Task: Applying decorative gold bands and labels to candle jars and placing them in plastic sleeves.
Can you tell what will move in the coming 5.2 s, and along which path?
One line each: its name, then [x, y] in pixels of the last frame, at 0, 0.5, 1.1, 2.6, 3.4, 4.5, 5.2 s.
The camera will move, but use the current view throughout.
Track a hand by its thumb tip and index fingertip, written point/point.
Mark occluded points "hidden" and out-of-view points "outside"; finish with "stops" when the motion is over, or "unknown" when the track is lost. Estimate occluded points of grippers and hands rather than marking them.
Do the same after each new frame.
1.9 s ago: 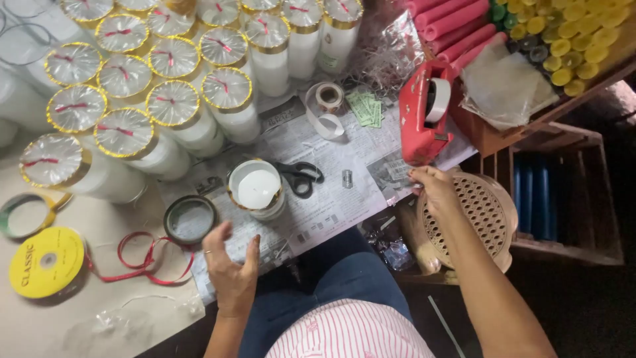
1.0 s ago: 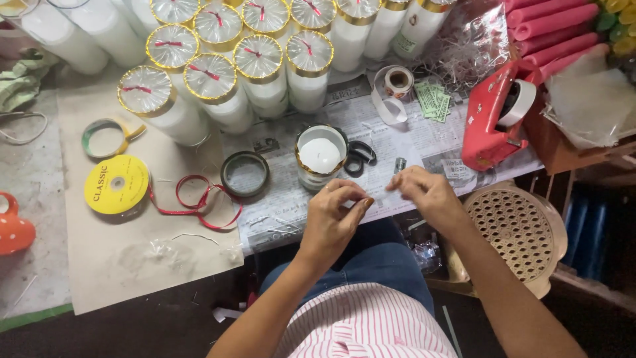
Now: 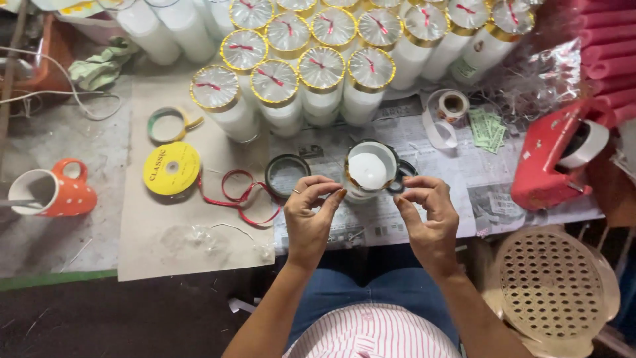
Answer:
white candle jar with gold band: [370, 171] [370, 171] [371, 169] [370, 168] [390, 147] [378, 148] [381, 152]
strip of clear tape: hidden hidden hidden hidden [579, 170] [496, 208] [389, 180]
left hand: [344, 189]/[341, 185] [345, 184]/[341, 180] [349, 175]/[343, 172] [372, 187]/[357, 183] [406, 172]/[395, 158] [390, 179]/[361, 119] [400, 214]/[377, 186]
right hand: [398, 197]/[402, 198] [398, 193]/[401, 196] [398, 178]/[403, 173] [383, 186]/[378, 177] [579, 169]/[578, 173] [504, 206]/[505, 203] [401, 181]/[409, 194]

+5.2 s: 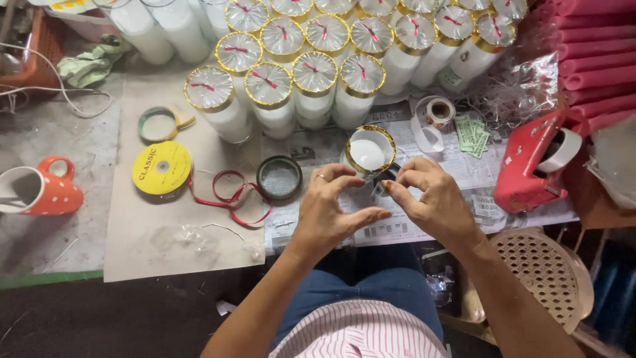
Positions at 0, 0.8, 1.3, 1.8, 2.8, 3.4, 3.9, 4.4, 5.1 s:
white candle jar with gold band: [369, 153] [369, 153] [369, 153] [368, 153] [369, 147] [362, 142] [367, 143] [367, 143] [358, 144]
strip of clear tape: [376, 181] [376, 194] [369, 176] [369, 170] [370, 166] hidden hidden hidden hidden
strip of clear tape: hidden hidden hidden hidden hidden hidden [547, 175] [541, 215] [436, 192]
left hand: [386, 214]/[364, 187] [367, 196]/[367, 198] [347, 177]/[343, 177] [350, 162]/[348, 160] [360, 164]/[368, 162] [372, 163]/[372, 154] [385, 172]/[377, 133] [330, 173]/[321, 143] [374, 170]/[341, 114]
right hand: [387, 182]/[395, 195] [397, 195]/[388, 189] [388, 177]/[390, 175] [385, 171]/[390, 168] [372, 169]/[369, 168] [500, 157]/[502, 147] [550, 170]/[556, 177] [545, 213]/[548, 217] [447, 201]/[442, 201]

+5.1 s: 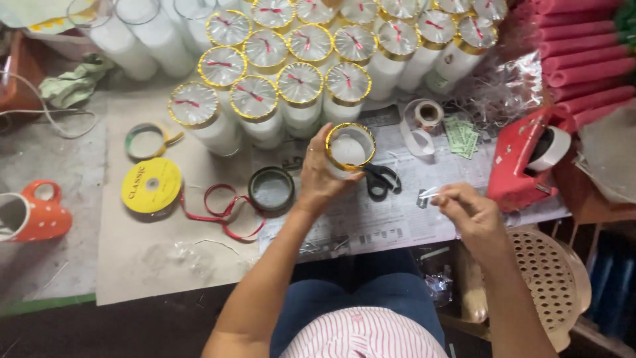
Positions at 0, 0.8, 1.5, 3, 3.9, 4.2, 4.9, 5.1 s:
clear plastic sleeve: hidden hidden hidden hidden hidden hidden [612, 148] outside
strip of clear tape: [427, 197] [354, 197] [350, 190] [347, 169] [347, 173] hidden hidden hidden
left hand: [365, 177]/[328, 123] [341, 199]/[340, 199] [330, 188]/[326, 185] [320, 157]/[316, 154] [339, 164]/[332, 167] [336, 166]/[335, 172] [342, 171]/[330, 173] [344, 169]/[334, 171]
right hand: [438, 205]/[433, 206] [376, 179]/[367, 188] [371, 188]/[371, 186] [376, 166]/[377, 166] [357, 170]/[362, 167] [397, 161]/[395, 145] [601, 164]/[607, 163] outside

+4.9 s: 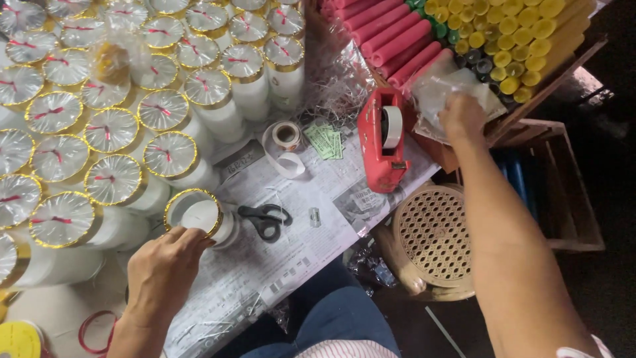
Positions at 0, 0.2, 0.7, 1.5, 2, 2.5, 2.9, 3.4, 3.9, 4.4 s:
clear plastic sleeve: [445, 97] [456, 92] [479, 83] [328, 238] [272, 252] [219, 352] [225, 333] [192, 295] [233, 283] [218, 273]
left hand: [208, 240]/[195, 250] [206, 239]/[197, 246] [203, 257]/[195, 232] [350, 256]/[302, 176] [203, 283]/[210, 268] [181, 299]/[186, 321] [197, 335]/outside [208, 330]/[206, 325] [234, 318]/[223, 334] [182, 288]/[176, 282]
right hand: [444, 113]/[448, 110] [479, 87]/[468, 95] [521, 57]/[513, 63] [333, 249]/[324, 248] [349, 204]/[333, 214] [277, 290]/[267, 290] [254, 295]/[257, 285] [239, 294]/[241, 280] [245, 247]/[242, 251] [243, 285]/[256, 274]

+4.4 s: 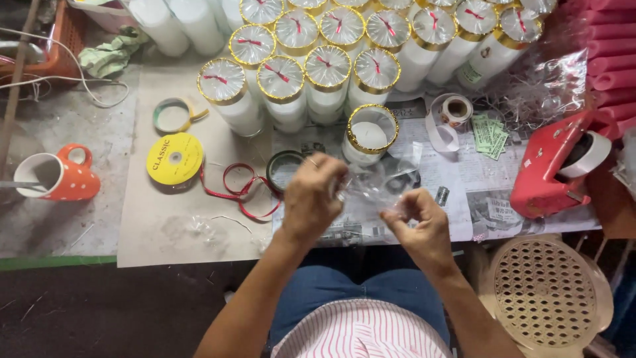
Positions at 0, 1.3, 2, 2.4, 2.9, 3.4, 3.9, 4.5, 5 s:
white candle jar with gold band: [369, 136] [365, 140] [367, 142] [429, 141] [391, 190] [365, 160] stops
clear plastic sleeve: [373, 191] [331, 224] [307, 186] [348, 174] [348, 186] [345, 189] [355, 192] [366, 186] [379, 131]
black-handled scissors: [399, 174] [399, 174] [399, 174] [399, 174] [399, 174] [398, 176] [397, 178] [423, 164] [423, 164]
left hand: [340, 185]/[344, 177] [296, 230]/[311, 221] [277, 203]/[283, 186] [320, 184]/[327, 171] [362, 202]/[357, 170] [341, 162]/[345, 125] [339, 173]/[338, 161] [340, 165]/[344, 163] [340, 120]/[346, 117]
right hand: [381, 214]/[399, 211] [351, 146]/[359, 142] [348, 153]/[372, 99] [441, 150]/[488, 109] [400, 212]/[441, 176] [349, 173]/[373, 122] [398, 170]/[401, 159] [388, 160]/[388, 161] [419, 138]/[413, 136]

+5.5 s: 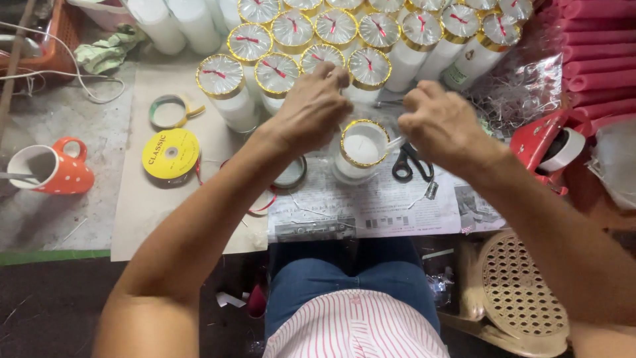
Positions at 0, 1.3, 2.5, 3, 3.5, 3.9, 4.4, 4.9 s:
white candle jar with gold band: [362, 151] [380, 158] [371, 181] stops
clear plastic sleeve: [372, 124] [397, 143] [345, 178] [362, 179] stops
left hand: [336, 115]/[327, 116] [422, 94]/[397, 120] [283, 162]/[271, 162] [351, 175]/[346, 173] [348, 181]/[345, 173] [344, 172]/[339, 174] [345, 167]/[352, 169] [341, 195]/[357, 164]
right hand: [410, 145]/[421, 136] [414, 193]/[414, 184] [437, 175]/[435, 176] [433, 177]/[435, 169] [400, 184]/[402, 172] [407, 178]/[410, 178] [413, 172]/[416, 174] [471, 175]/[469, 171]

